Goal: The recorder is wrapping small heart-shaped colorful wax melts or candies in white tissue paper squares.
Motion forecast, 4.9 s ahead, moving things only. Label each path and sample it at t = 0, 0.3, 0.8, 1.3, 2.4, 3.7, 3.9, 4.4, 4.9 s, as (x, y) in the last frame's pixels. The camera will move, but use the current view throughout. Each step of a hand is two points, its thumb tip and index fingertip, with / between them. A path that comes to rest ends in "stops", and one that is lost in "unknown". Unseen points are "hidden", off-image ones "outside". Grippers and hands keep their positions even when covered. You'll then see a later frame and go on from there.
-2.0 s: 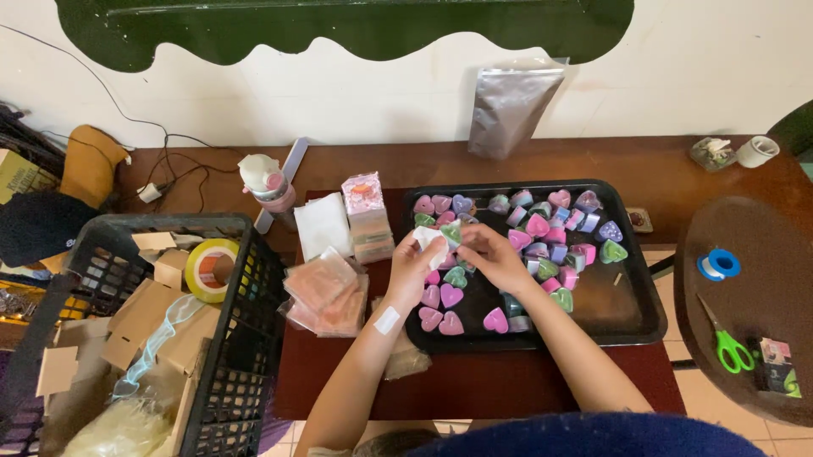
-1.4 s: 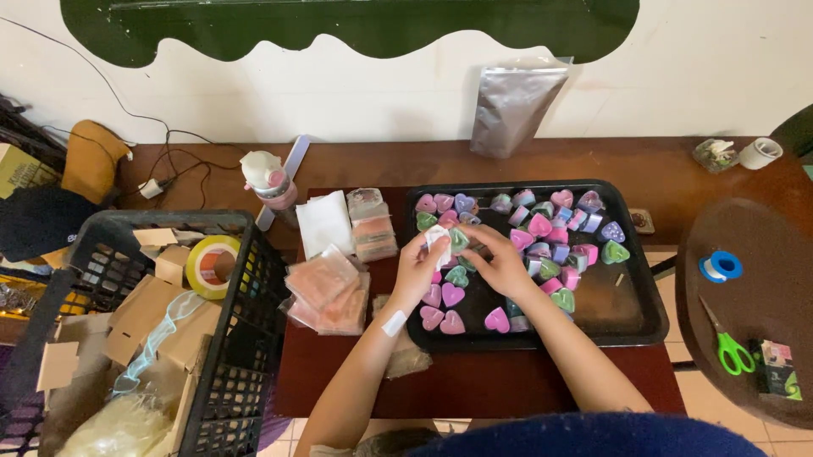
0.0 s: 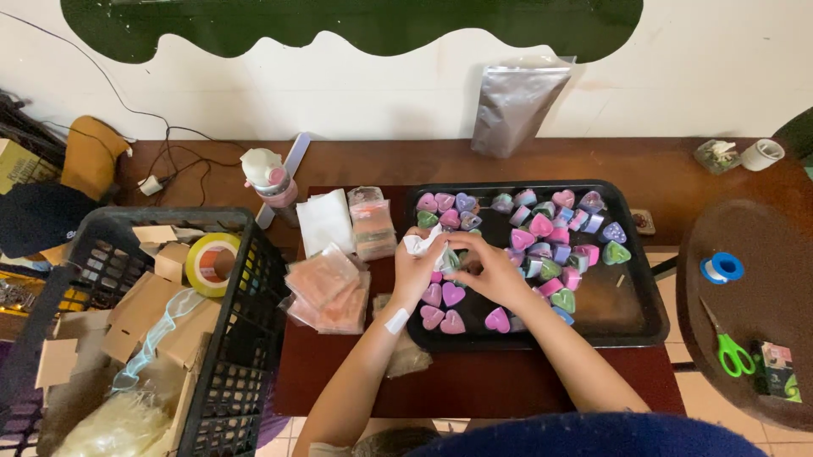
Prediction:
white tissue: (422, 241) (419, 243) (418, 242) (418, 241) (421, 244) (454, 241) (456, 239) (452, 247) (451, 246)
green wax heart: (448, 260) (452, 254) (483, 259) (479, 276) stops
pink wax heart: (497, 320) (497, 320) (497, 320) (497, 320) (495, 320) (468, 232) stops
left hand: (441, 239)/(434, 243) (438, 236)/(426, 240) (434, 232)/(422, 238) (434, 232)/(422, 238) (435, 233)/(424, 238) (445, 242)/(452, 231) (451, 246)/(453, 228) (453, 245)/(450, 234) (458, 252)/(454, 230)
right hand: (449, 280)/(452, 238) (451, 270)/(448, 239) (487, 276)/(474, 252) (491, 286)/(483, 260) (502, 335)/(498, 309) (467, 246)/(468, 220) (465, 244)/(465, 218) (463, 253)/(463, 219) (469, 252)/(473, 204)

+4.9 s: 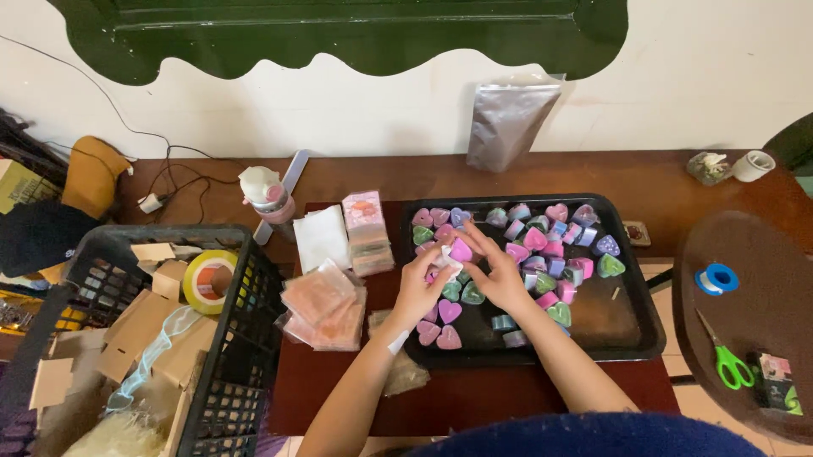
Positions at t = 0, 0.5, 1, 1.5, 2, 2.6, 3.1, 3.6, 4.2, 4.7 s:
white tissue: (446, 261) (442, 258) (439, 259) (431, 247) (441, 257) (448, 262) (443, 263) (451, 268) (423, 257) (424, 255)
pink wax heart: (460, 250) (460, 252) (457, 246) (452, 264) (458, 250) (461, 251) (463, 248) (471, 237) (463, 290) (473, 308)
left hand: (453, 267)/(449, 245) (441, 255)/(447, 247) (442, 256)/(444, 243) (438, 251)/(447, 248) (446, 257)/(451, 249) (458, 265)/(457, 245) (453, 262)/(454, 251) (460, 268)/(462, 254) (431, 251)/(432, 244) (432, 251)/(434, 243)
right hand: (464, 267)/(467, 220) (461, 269)/(462, 224) (464, 267)/(464, 236) (456, 280)/(452, 255) (464, 266)/(459, 243) (464, 268)/(470, 254) (462, 264)/(470, 249) (473, 253)/(475, 228) (469, 307)/(459, 281) (474, 306)/(479, 295)

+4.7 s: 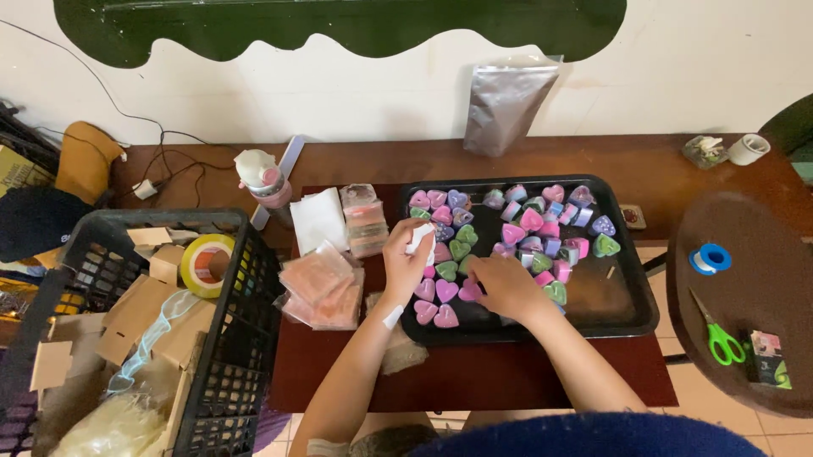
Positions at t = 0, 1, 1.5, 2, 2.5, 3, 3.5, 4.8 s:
white tissue: (420, 239) (421, 240) (427, 237) (431, 242) (440, 256) (446, 254) (440, 259) (449, 262)
blue wax heart: (499, 294) (492, 280) (454, 245) (438, 234) (450, 234) (461, 235) (449, 236) (457, 235)
left hand: (429, 234)/(430, 227) (427, 231)/(432, 227) (434, 235)/(422, 217) (445, 244)/(439, 217) (439, 242)/(444, 223) (437, 243)/(448, 223) (431, 238)/(439, 229) (443, 246)/(447, 229)
right hand: (470, 288)/(475, 278) (496, 283)/(505, 272) (462, 252)/(468, 236) (448, 251)/(459, 228) (448, 249)/(448, 224) (450, 249)/(464, 231) (449, 252)/(449, 220) (453, 250)/(467, 235)

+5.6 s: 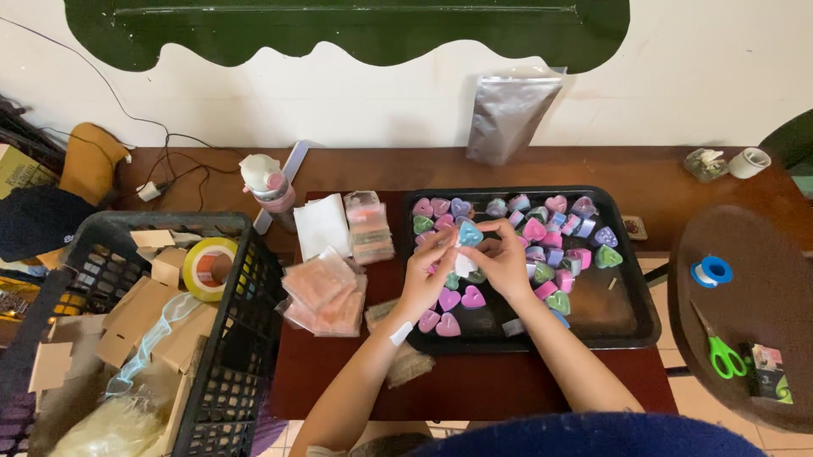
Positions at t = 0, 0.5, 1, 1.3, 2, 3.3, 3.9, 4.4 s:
white tissue: (462, 263) (451, 264) (447, 258) (450, 257) (449, 256) (434, 252) (436, 251) (429, 250)
blue wax heart: (469, 234) (460, 241) (461, 238) (458, 235) (456, 234) (489, 304) (476, 321) (477, 327)
left hand: (453, 252)/(456, 234) (443, 246)/(450, 232) (446, 246)/(450, 227) (444, 246)/(448, 229) (448, 247)/(449, 226) (448, 247)/(445, 240) stops
right hand: (464, 249)/(477, 230) (458, 256)/(468, 236) (459, 255)/(472, 234) (465, 248)/(470, 232) (465, 246)/(463, 227) (484, 322)/(488, 292) (471, 340)/(491, 312) (497, 214)/(503, 193)

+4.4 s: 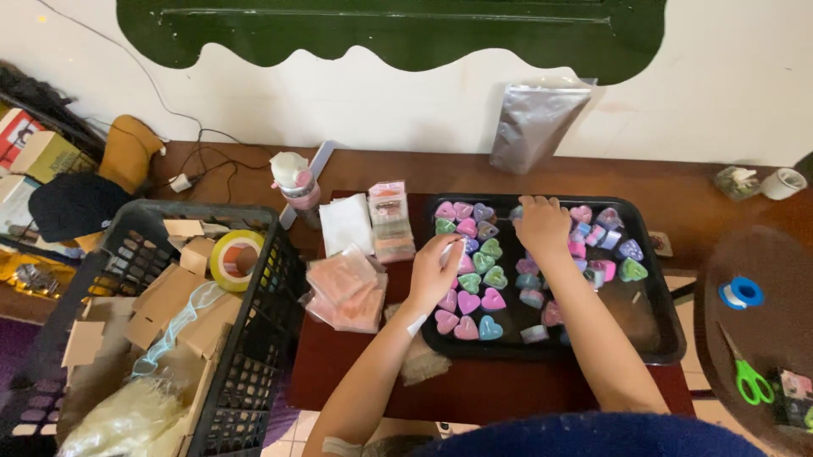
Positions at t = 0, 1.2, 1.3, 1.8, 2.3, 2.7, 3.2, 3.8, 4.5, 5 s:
white tissue: (448, 250) (446, 230) (445, 231) (449, 244) (452, 250) (458, 239) (451, 233) (448, 248) (447, 236) (456, 234)
green wax heart: (517, 213) (456, 226) (456, 227) (459, 227) (462, 228) (471, 235) (461, 230) (461, 240) (434, 233) (442, 229)
left hand: (461, 245)/(459, 239) (447, 239)/(447, 216) (452, 240)/(451, 215) (448, 241)/(445, 223) (449, 242)/(445, 237) (449, 242)/(456, 231) (447, 237)/(451, 223) (466, 253)/(453, 230) (437, 248)/(434, 220) (445, 245)/(441, 208)
right hand: (517, 221)/(524, 199) (459, 244)/(459, 220) (458, 248)/(459, 218) (461, 244)/(458, 219) (460, 245)/(457, 220) (456, 248)/(460, 226) (454, 249)/(455, 222) (451, 251)/(461, 227) (453, 243)/(453, 221) (454, 243)/(452, 221)

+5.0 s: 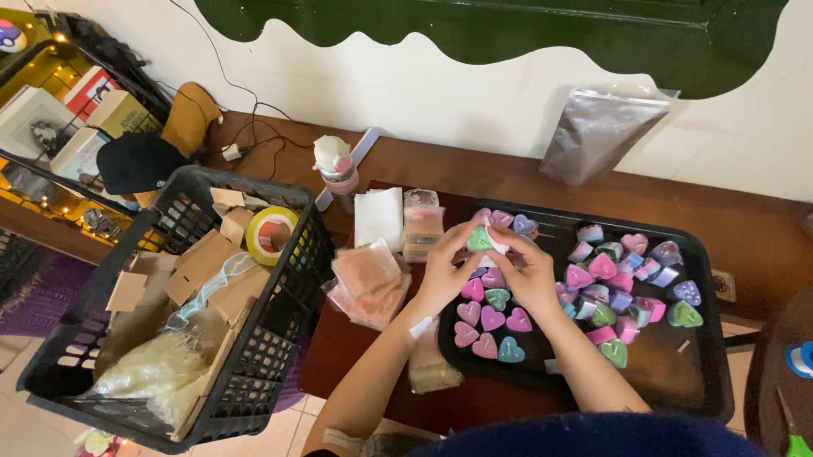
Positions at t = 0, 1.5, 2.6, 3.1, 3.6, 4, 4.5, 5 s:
white tissue: (494, 245) (484, 253) (491, 247) (535, 247) (543, 265) (536, 280) (530, 274) (528, 306)
green wax heart: (479, 239) (469, 244) (479, 242) (493, 251) (501, 260) stops
left hand: (480, 255)/(481, 216) (476, 263)/(472, 217) (478, 262)/(472, 226) (493, 269)/(487, 237) (502, 275)/(500, 244) stops
right hand: (490, 254)/(492, 231) (485, 263)/(482, 230) (485, 260)/(487, 227) (538, 247)/(541, 236) (541, 283)/(537, 260) (534, 294)/(535, 272) (535, 285)/(533, 265) (529, 313)/(530, 300)

